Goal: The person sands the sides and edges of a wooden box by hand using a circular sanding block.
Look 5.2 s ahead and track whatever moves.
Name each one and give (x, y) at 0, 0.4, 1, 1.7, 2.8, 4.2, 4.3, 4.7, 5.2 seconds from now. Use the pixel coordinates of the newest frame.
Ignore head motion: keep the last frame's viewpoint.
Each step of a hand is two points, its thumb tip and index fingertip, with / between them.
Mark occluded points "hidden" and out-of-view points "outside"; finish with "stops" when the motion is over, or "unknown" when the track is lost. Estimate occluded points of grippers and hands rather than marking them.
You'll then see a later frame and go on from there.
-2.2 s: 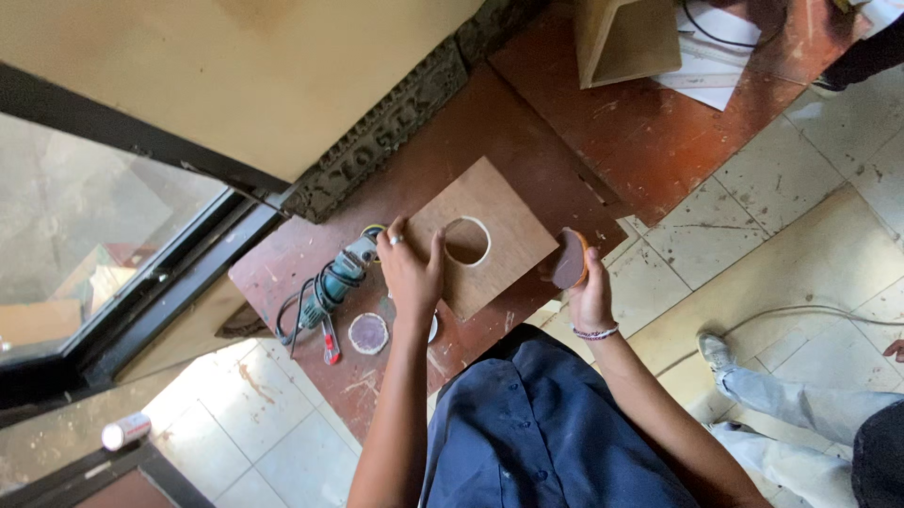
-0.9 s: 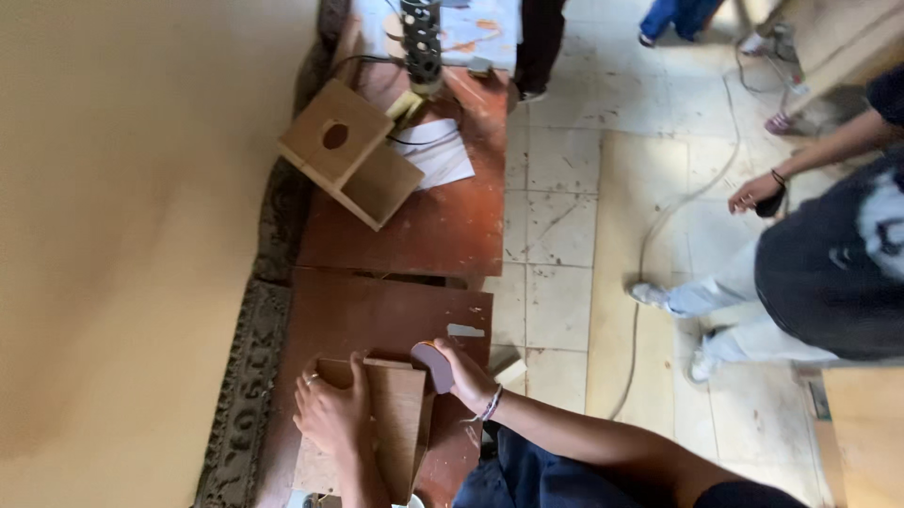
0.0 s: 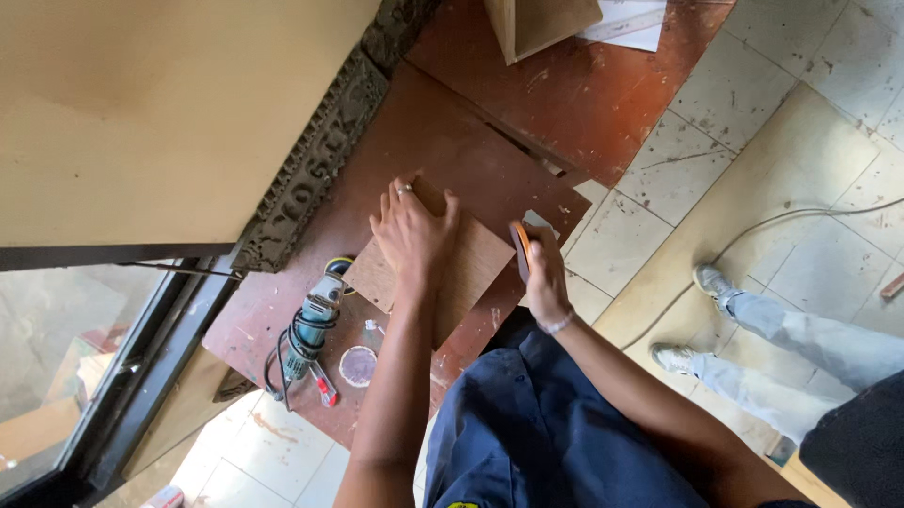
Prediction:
round orange and black sanding block: (521, 251) (520, 247) (519, 255) (515, 252) (515, 243) (515, 248) (513, 234) (507, 236) (512, 244)
right hand: (533, 246)/(513, 263) (542, 244)/(520, 241) (536, 251)/(514, 239) (532, 248)/(514, 236) (524, 250)/(516, 228) (521, 249)/(506, 230) (522, 233)/(516, 244) (518, 248)/(508, 222) (518, 239)/(513, 245)

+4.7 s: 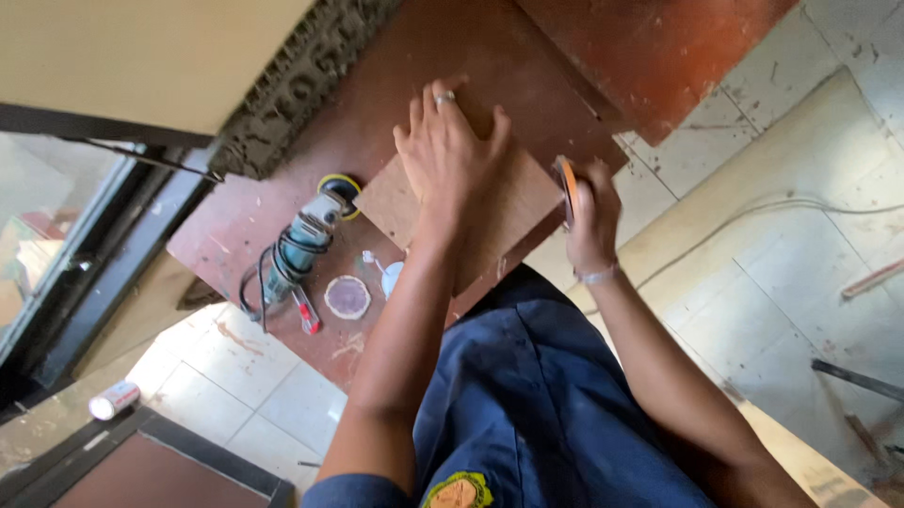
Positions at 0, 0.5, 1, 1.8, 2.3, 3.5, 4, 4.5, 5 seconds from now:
wooden box with round hole: (463, 198) (464, 204) (467, 203) (463, 265) (459, 274) (441, 270) (435, 271) (435, 259) (457, 259)
round orange and black sanding block: (569, 190) (565, 200) (569, 216) (536, 265) (529, 269) (479, 252) (479, 242) (477, 196) (498, 189)
left hand: (497, 120)/(463, 93) (498, 124)/(465, 96) (482, 130)/(437, 92) (369, 305)/(396, 318) (493, 265)/(460, 273) (422, 224)/(424, 261) (421, 211)/(423, 251) (435, 194)/(438, 230) (447, 177)/(448, 213)
right hand: (584, 207)/(571, 173) (577, 195)/(562, 201) (600, 177)/(551, 190) (567, 247)/(517, 238) (555, 255)/(500, 245) (494, 289)/(468, 216) (497, 261)/(462, 205) (497, 202)/(470, 178) (503, 193)/(482, 162)

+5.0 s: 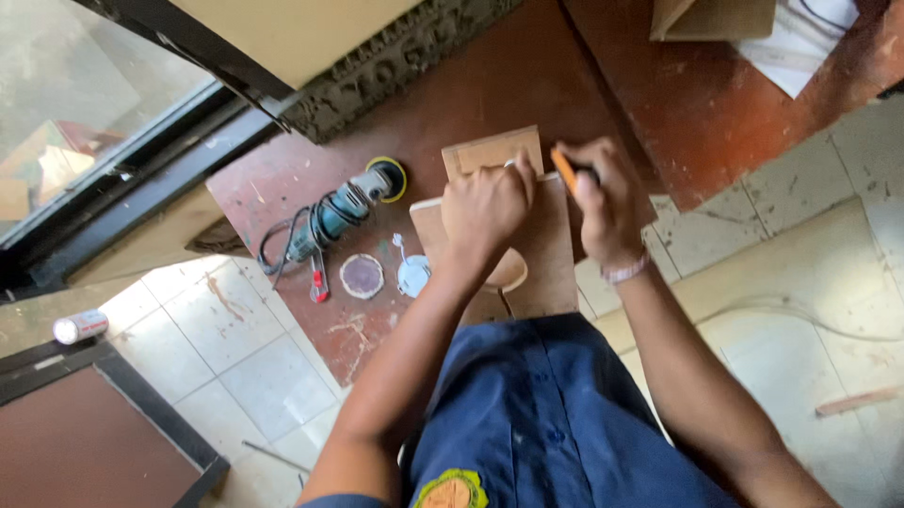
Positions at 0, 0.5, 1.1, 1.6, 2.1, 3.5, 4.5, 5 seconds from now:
wooden box with round hole: (500, 234) (498, 228) (504, 232) (512, 235) (512, 239) (509, 238) (514, 248) (508, 249)
round orange and black sanding block: (569, 171) (581, 167) (601, 192) (603, 178) (603, 180) (601, 192) hidden hidden
left hand: (516, 152)/(502, 190) (532, 137)/(513, 172) (544, 139)/(519, 171) (560, 166)/(534, 197) (558, 164)/(532, 197) (541, 165)/(515, 201) (587, 296)/(607, 245) (558, 260)/(563, 251)
right hand: (578, 172)/(557, 145) (591, 167)/(567, 144) (614, 184)/(589, 159) (609, 178)/(597, 168) (601, 183)/(589, 167) (607, 205)/(590, 162) (533, 271)/(510, 270) (520, 273)/(487, 271)

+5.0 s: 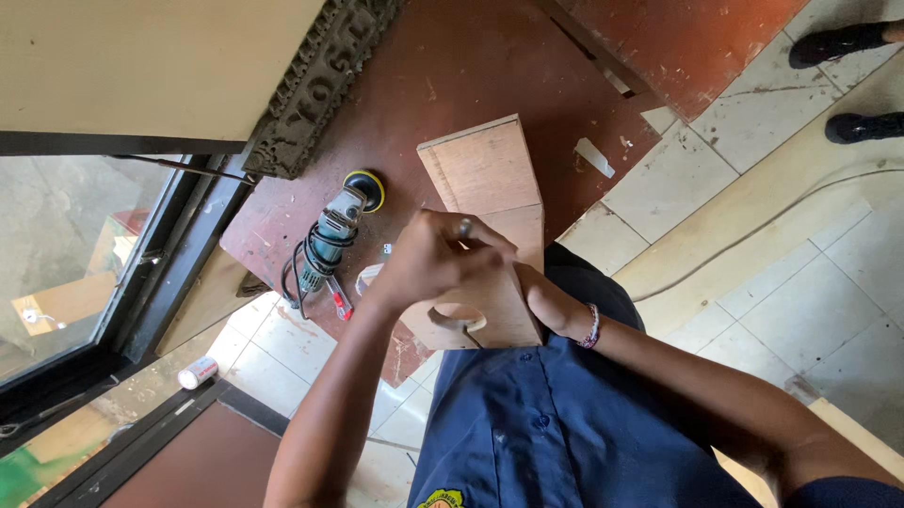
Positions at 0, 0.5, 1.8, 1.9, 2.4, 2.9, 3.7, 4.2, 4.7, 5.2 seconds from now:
wooden box with round hole: (475, 251) (474, 252) (473, 253) (470, 251) (472, 255) (472, 252) (472, 249) (465, 244) (479, 249) (506, 269)
round orange and black sanding block: hidden hidden (514, 230) (544, 246) (543, 243) (543, 233) (568, 272) (548, 271) (585, 243) (581, 226)
left hand: (506, 261)/(510, 250) (500, 232)/(510, 247) (516, 293)/(464, 255) (515, 292)/(463, 258) (522, 297)/(480, 249) (513, 284)/(462, 248) (506, 289)/(465, 253) (474, 278)/(477, 258) (491, 229)/(489, 211) (486, 174)/(482, 164)
right hand: (506, 264)/(478, 268) (499, 271)/(480, 282) (534, 226)/(485, 217) (551, 239)/(507, 220) (568, 235)/(529, 218) (539, 242)/(509, 221) (567, 276)/(542, 275) (562, 257)/(528, 257) (615, 227)/(567, 221) (596, 198)/(564, 201)

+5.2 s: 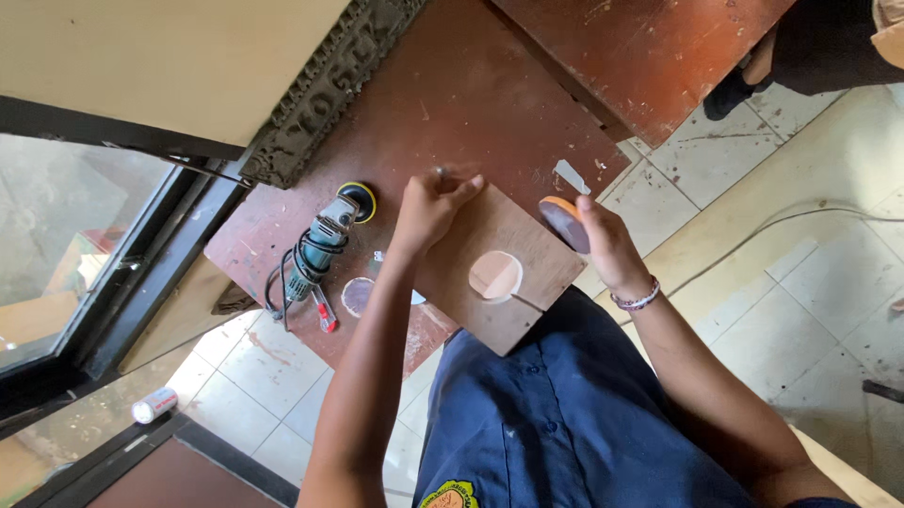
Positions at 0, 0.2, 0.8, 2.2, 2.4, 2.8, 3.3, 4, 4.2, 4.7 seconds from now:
wooden box with round hole: (497, 265) (494, 264) (488, 266) (492, 274) (487, 272) (484, 267) (488, 277) (488, 276) (479, 274) (477, 274)
round orange and black sanding block: (566, 224) (582, 229) (575, 270) (539, 219) (529, 214) (532, 226) (564, 270) (505, 177) (550, 259) (556, 274)
left hand: (481, 175)/(477, 168) (487, 188)/(470, 200) (476, 181)/(456, 208) (485, 180)/(476, 216) (477, 187)/(470, 219) (479, 184)/(470, 218) (482, 187)/(473, 223) (481, 190)/(474, 219) (474, 190)/(469, 219) (466, 180)/(460, 218)
right hand: (580, 196)/(550, 204) (612, 211)/(573, 215) (551, 282)/(554, 232) (525, 233)/(528, 189) (519, 239)/(525, 193) (519, 247)/(524, 200) (542, 273)/(545, 231) (493, 194)/(500, 155) (527, 269)/(532, 224) (532, 278)/(535, 231)

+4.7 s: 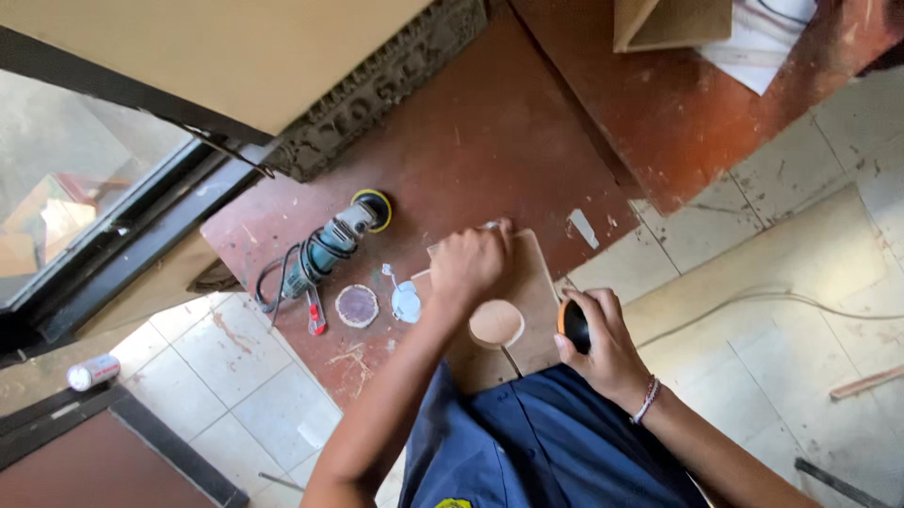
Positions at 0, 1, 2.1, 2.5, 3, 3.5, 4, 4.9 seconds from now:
wooden box with round hole: (494, 312) (499, 309) (499, 298) (499, 295) (500, 299) (493, 297) stops
round orange and black sanding block: (572, 326) (577, 325) (575, 306) (582, 310) (522, 219) (571, 312) (558, 278) (581, 306)
left hand: (504, 220)/(486, 253) (500, 224)/(486, 252) (487, 214)/(478, 241) (485, 208)/(476, 240) (487, 209)/(477, 241) (483, 209)/(476, 242) (481, 207)/(472, 239) (478, 201)/(470, 234)
right hand: (548, 326)/(557, 280) (554, 327)/(571, 280) (555, 320)/(567, 274) (564, 325)/(570, 283) (506, 232)/(522, 191) (551, 323)/(565, 273) (542, 287)/(547, 250) (581, 296)/(562, 267)

